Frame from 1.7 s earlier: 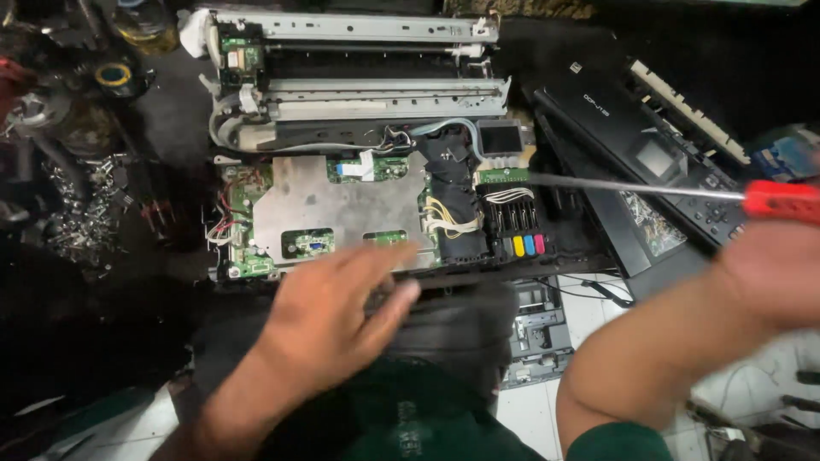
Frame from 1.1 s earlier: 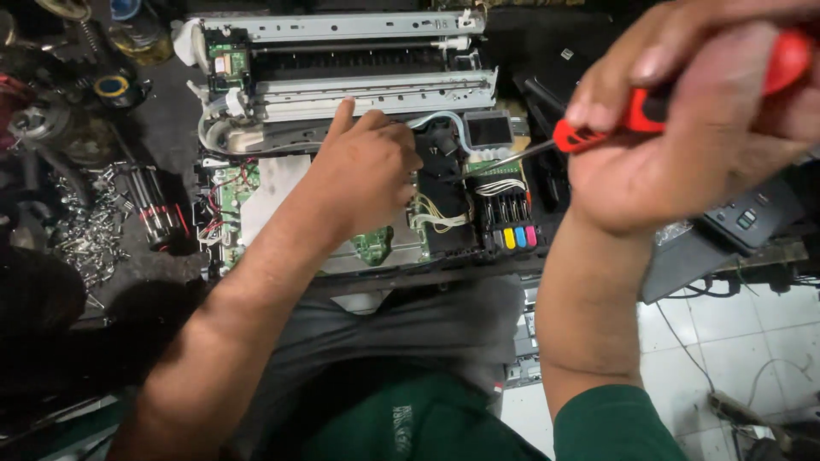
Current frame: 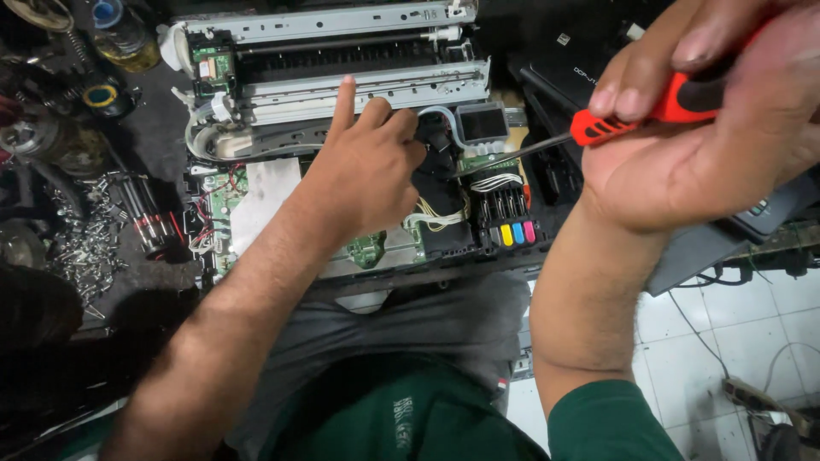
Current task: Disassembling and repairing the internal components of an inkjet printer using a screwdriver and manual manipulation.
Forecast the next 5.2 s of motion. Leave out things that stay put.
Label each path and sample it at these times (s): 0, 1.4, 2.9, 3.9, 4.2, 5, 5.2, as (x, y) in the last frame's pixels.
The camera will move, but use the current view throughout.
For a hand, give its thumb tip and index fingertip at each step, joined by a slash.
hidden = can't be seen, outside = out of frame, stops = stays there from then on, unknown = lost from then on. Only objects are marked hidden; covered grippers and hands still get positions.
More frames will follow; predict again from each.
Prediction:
red-handled screwdriver: (609, 123) (606, 103) (443, 148) (445, 160) (445, 161) (441, 162) (484, 151)
left hand: (402, 179)/(404, 169) (404, 188)/(411, 157) (407, 201)/(407, 155) (410, 193)/(410, 134) (412, 195)/(409, 135) (408, 195)/(406, 133) (403, 192)/(408, 121)
right hand: (790, 34)/(691, 66) (783, 22)/(733, 1) (421, 170)/(419, 162) (425, 165)/(419, 161) (428, 164)/(417, 157) (425, 165)/(418, 159) (452, 154)/(449, 143)

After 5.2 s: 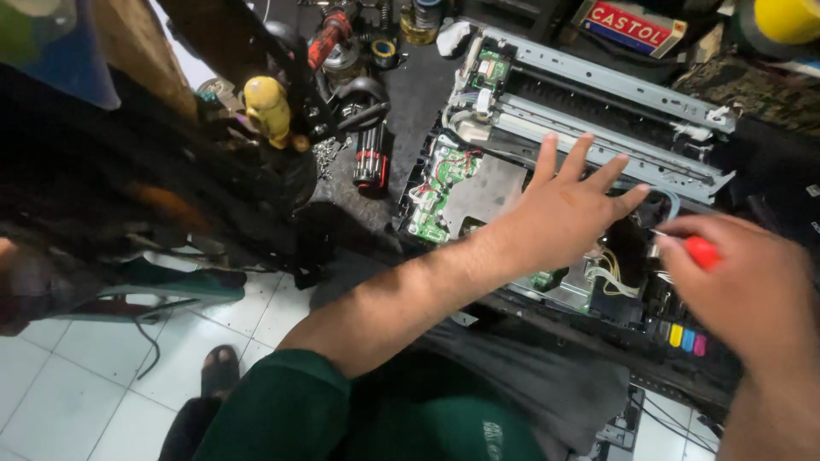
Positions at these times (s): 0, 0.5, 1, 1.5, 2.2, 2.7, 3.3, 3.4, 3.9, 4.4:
red-handled screwdriver: (701, 252) (755, 313) (727, 341) (720, 332) (693, 383) (693, 371) (770, 324) (766, 311) (682, 244) (639, 242)
small silver screw: hidden hidden (674, 311) (682, 300) (651, 344) (646, 329) (711, 297) (705, 284) (642, 221) hidden
left hand: (592, 246)/(638, 191) (597, 242)/(627, 202) (672, 315)/(687, 286) (692, 290)/(688, 298) (656, 331)/(641, 334) (646, 319)/(635, 303) (594, 267)/(614, 202) (593, 270)/(613, 202) (587, 259)/(611, 199) (586, 254)/(611, 196)
right hand: (664, 239)/(664, 228) (707, 285)/(703, 277) (691, 316)/(674, 306) (677, 306)/(668, 293) (646, 348)/(653, 336) (643, 339)/(652, 329) (711, 297)/(720, 291) (708, 287)/(714, 279) (649, 231)/(648, 220) (623, 227)/(620, 223)

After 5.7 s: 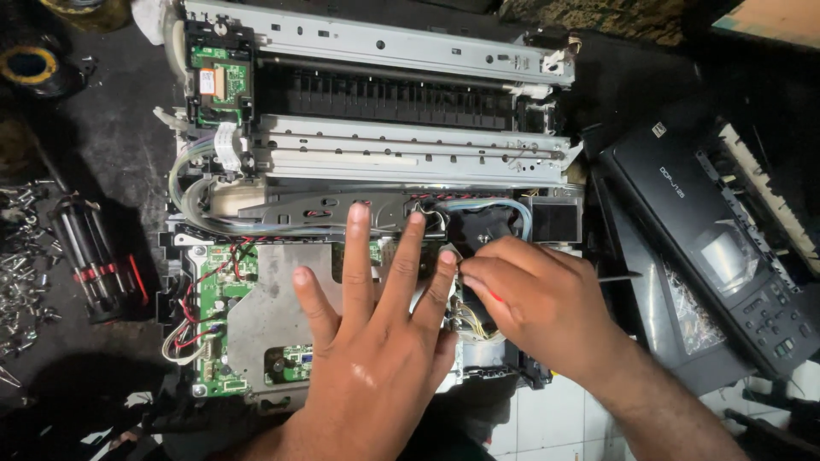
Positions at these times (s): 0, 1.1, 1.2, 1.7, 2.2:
red-handled screwdriver: (497, 297) (738, 308) (733, 333) (706, 342) (700, 324)
left hand: (444, 330)/(452, 253) (453, 345)/(452, 272) stops
right hand: (473, 270)/(467, 272) outside outside outside outside

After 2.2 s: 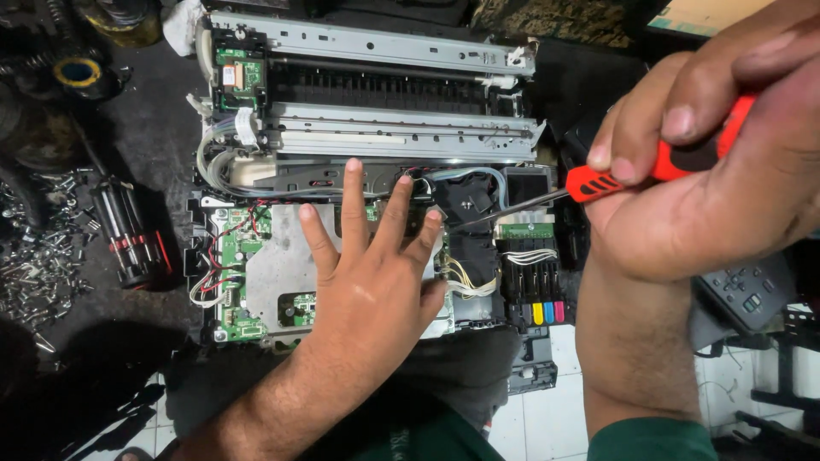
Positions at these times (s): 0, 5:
left hand: (442, 289)/(437, 218) (436, 179)/(451, 187)

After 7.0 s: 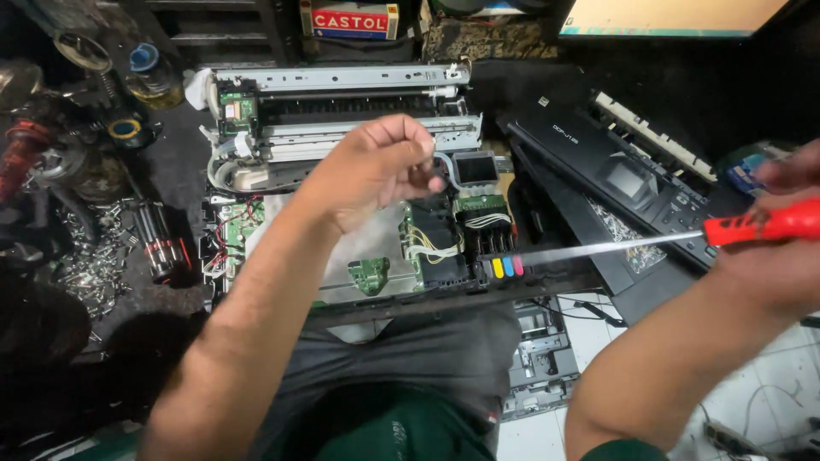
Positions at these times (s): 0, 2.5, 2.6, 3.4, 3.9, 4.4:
red-handled screwdriver: (733, 229) hidden hidden (387, 278) (317, 274) (66, 292)
left hand: (428, 154)/(427, 155) (183, 295)/(172, 274) (188, 294)/(181, 272) (244, 296)/(235, 300) (259, 300)/(246, 306) (282, 311)/(257, 297)

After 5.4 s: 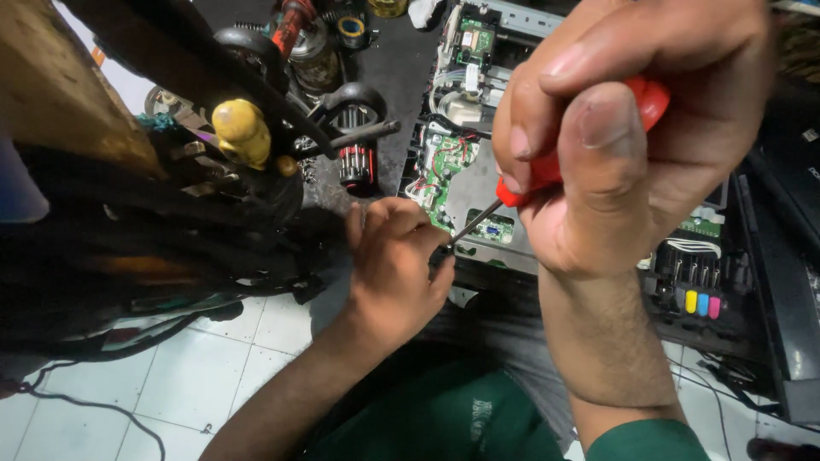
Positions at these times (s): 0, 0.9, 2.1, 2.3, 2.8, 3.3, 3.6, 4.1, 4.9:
red-handled screwdriver: (528, 183) (501, 166) (482, 119) (505, 170) (502, 186) (537, 162) (540, 170) (528, 198) (539, 140)
left hand: (451, 259)/(445, 242) (452, 259)/(444, 241) (448, 264)/(444, 241) (444, 253)/(438, 208) (505, 223)/(516, 177) (518, 224)/(537, 138) (516, 221)/(529, 155) (514, 243)/(531, 152) (508, 213)/(512, 176)
right hand: (656, 68)/(600, 57) (548, 43)/(507, 49) (480, 93)/(407, 63) (574, 146)/(474, 100) (603, 284)/(547, 172) (554, 216)/(567, 120) (486, 237)/(538, 144) (475, 240)/(553, 157) (445, 159)/(529, 88)

